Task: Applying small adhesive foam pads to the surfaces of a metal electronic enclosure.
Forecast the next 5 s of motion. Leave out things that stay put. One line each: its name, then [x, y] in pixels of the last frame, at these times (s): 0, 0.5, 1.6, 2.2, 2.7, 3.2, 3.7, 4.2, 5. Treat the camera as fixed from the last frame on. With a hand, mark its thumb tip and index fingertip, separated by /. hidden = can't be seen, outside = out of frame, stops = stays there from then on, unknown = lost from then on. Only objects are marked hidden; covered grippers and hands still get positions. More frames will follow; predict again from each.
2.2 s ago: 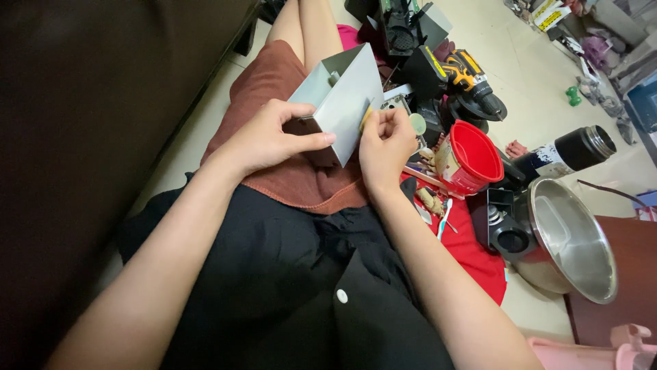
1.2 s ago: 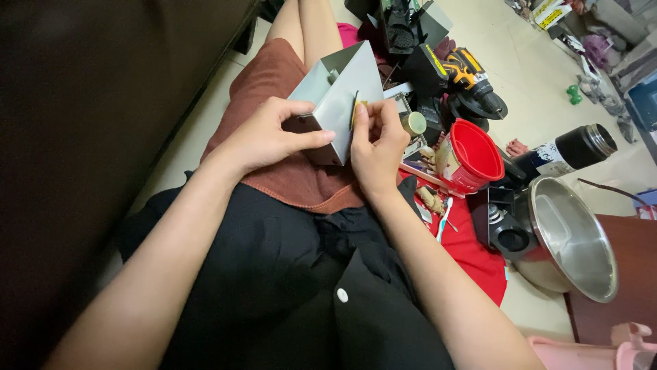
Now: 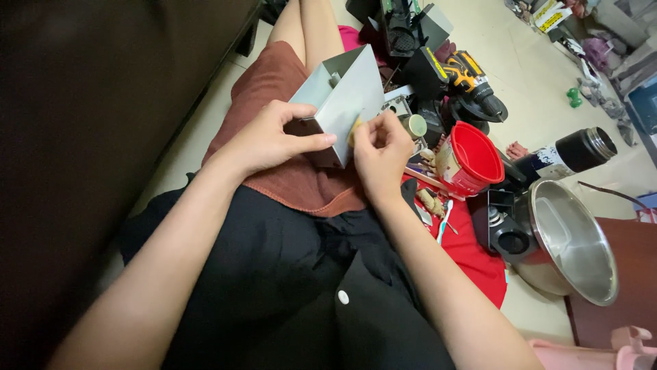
gray metal enclosure: [337, 103] [337, 103] [347, 77] [350, 94] [348, 87] stops
small yellow pad: [355, 128] [365, 117] [398, 99] [375, 119] [372, 117] [354, 127] [349, 125] [345, 120] [399, 112]
left hand: [331, 137]/[317, 141] [332, 138]/[317, 140] [339, 110]/[340, 113] [312, 86]/[337, 117] [335, 102]/[346, 114] [329, 85]/[344, 87] [324, 84]/[334, 84] [313, 43]/[333, 68] [332, 52]/[335, 63]
right hand: [365, 125]/[363, 133] [374, 113]/[369, 120] [389, 107]/[391, 128] [375, 114]/[378, 142] [369, 115]/[373, 136] [354, 132]/[365, 144] [352, 130]/[361, 138] [350, 129]/[357, 133] [396, 118]/[401, 127]

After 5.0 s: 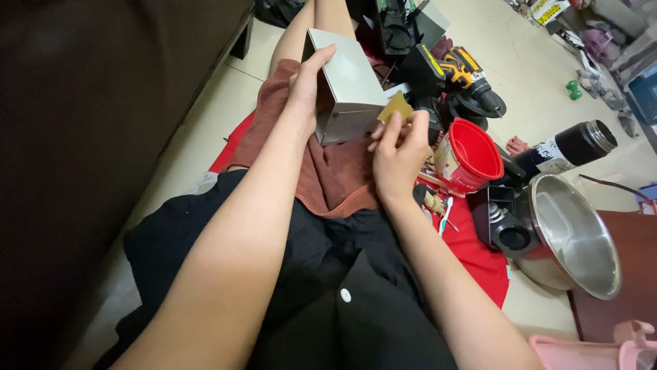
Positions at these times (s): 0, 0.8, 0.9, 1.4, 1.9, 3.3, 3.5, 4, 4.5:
small yellow pad: [395, 109] [343, 127] [353, 123] [349, 126] [348, 124] [351, 120] [337, 126] [328, 133] [330, 133]
right hand: [393, 115]/[398, 124] [345, 137]/[355, 140] [355, 132]/[363, 135] [351, 132]/[362, 138] [351, 133]/[359, 140] [346, 128]/[360, 135] [338, 135]/[351, 139] [329, 141]/[340, 140] [333, 140]/[344, 141]

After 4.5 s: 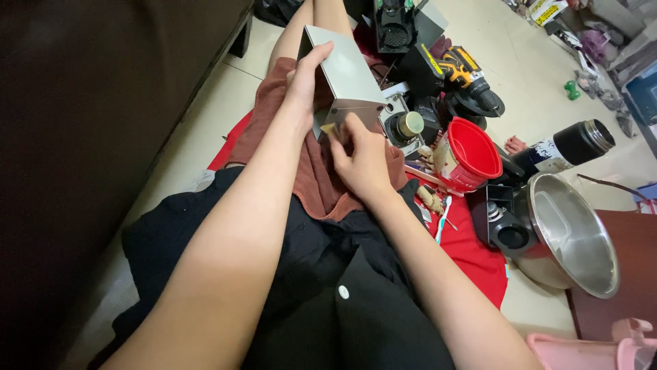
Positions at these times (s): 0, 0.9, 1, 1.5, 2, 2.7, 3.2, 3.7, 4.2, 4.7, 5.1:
small yellow pad: [330, 131] [333, 129] [334, 128] [348, 127] [346, 128] [347, 125] [356, 124] [363, 122] [361, 122] [345, 125] [358, 120]
right hand: [333, 137]/[344, 138] [336, 136]/[345, 139] [338, 134]/[351, 139] [344, 130]/[353, 125] [343, 131]/[350, 134] [346, 129]/[351, 132] [353, 125]/[361, 137] [361, 123]/[366, 132] [359, 123]/[364, 133] [347, 129]/[351, 131] [356, 123]/[361, 130]

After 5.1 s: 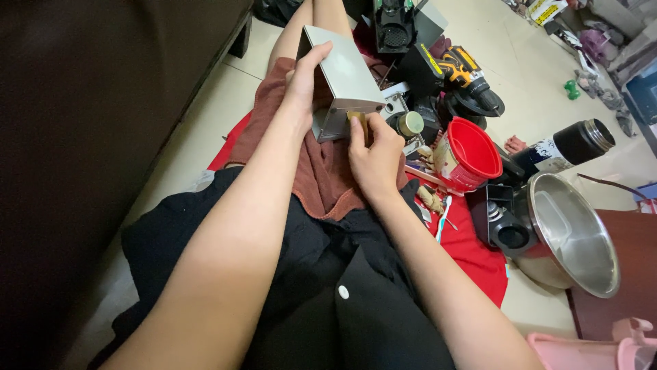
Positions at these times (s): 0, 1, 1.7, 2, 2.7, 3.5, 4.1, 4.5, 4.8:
small yellow pad: [357, 119] [353, 126] [356, 126] [359, 117] [343, 131] [375, 111] [378, 109] [366, 115] [356, 124]
right hand: [355, 123]/[361, 130] [352, 129]/[356, 134] [356, 130]/[360, 137] [357, 119]/[357, 127] [338, 132]/[347, 135] [373, 118]/[372, 121] [383, 118]/[383, 104] [371, 124]/[380, 103] [366, 124]/[368, 109]

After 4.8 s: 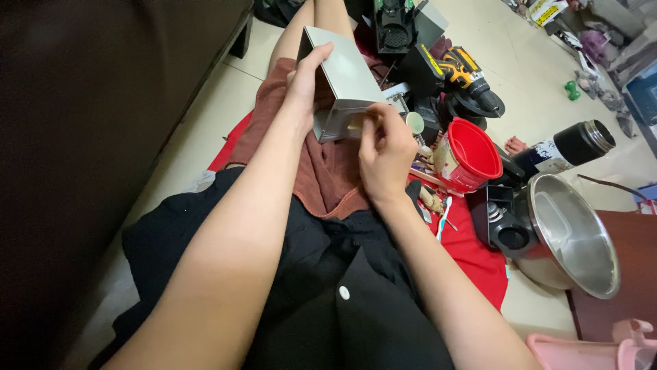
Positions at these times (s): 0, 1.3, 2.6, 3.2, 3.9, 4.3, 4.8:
small yellow pad: [357, 123] [343, 133] [336, 139] [338, 138] [348, 137] [364, 130] [367, 129]
right hand: [368, 124]/[370, 109] [340, 130]/[352, 127] [333, 135]/[345, 131] [337, 133]/[349, 129] [346, 130]/[358, 131] [355, 123]/[366, 126] [361, 123]/[370, 129]

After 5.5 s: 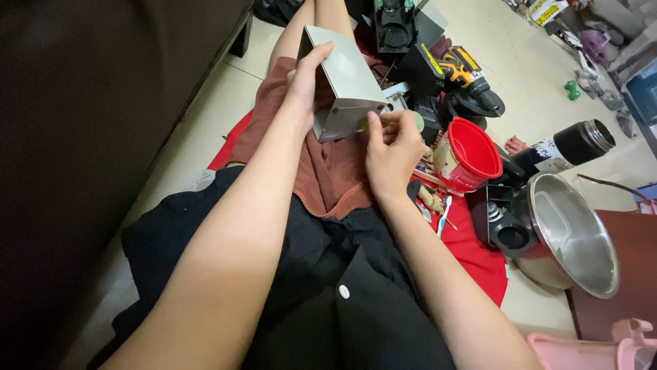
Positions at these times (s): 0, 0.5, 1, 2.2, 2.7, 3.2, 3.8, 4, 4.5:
gray metal enclosure: [344, 82] [344, 82] [343, 81] [344, 82] [342, 82] [339, 39] [347, 60] [355, 77] [348, 90]
small yellow pad: [365, 126] [363, 129] [363, 121] [366, 121] [363, 128] [377, 116] [335, 125] [321, 132] [313, 135]
left hand: [326, 47]/[331, 59] [326, 47]/[330, 57] [324, 48]/[327, 57] [325, 46]/[329, 57] [324, 46]/[325, 57] [300, 31]/[322, 32] [301, 47]/[311, 69] [315, 43]/[331, 73] [320, 50]/[331, 58]
right hand: [372, 115]/[380, 123] [368, 117]/[377, 122] [370, 114]/[378, 120] [375, 112]/[381, 118] [372, 117]/[377, 124] [387, 119]/[392, 120] [346, 126]/[356, 117] [332, 131]/[342, 127] [317, 131]/[328, 119]

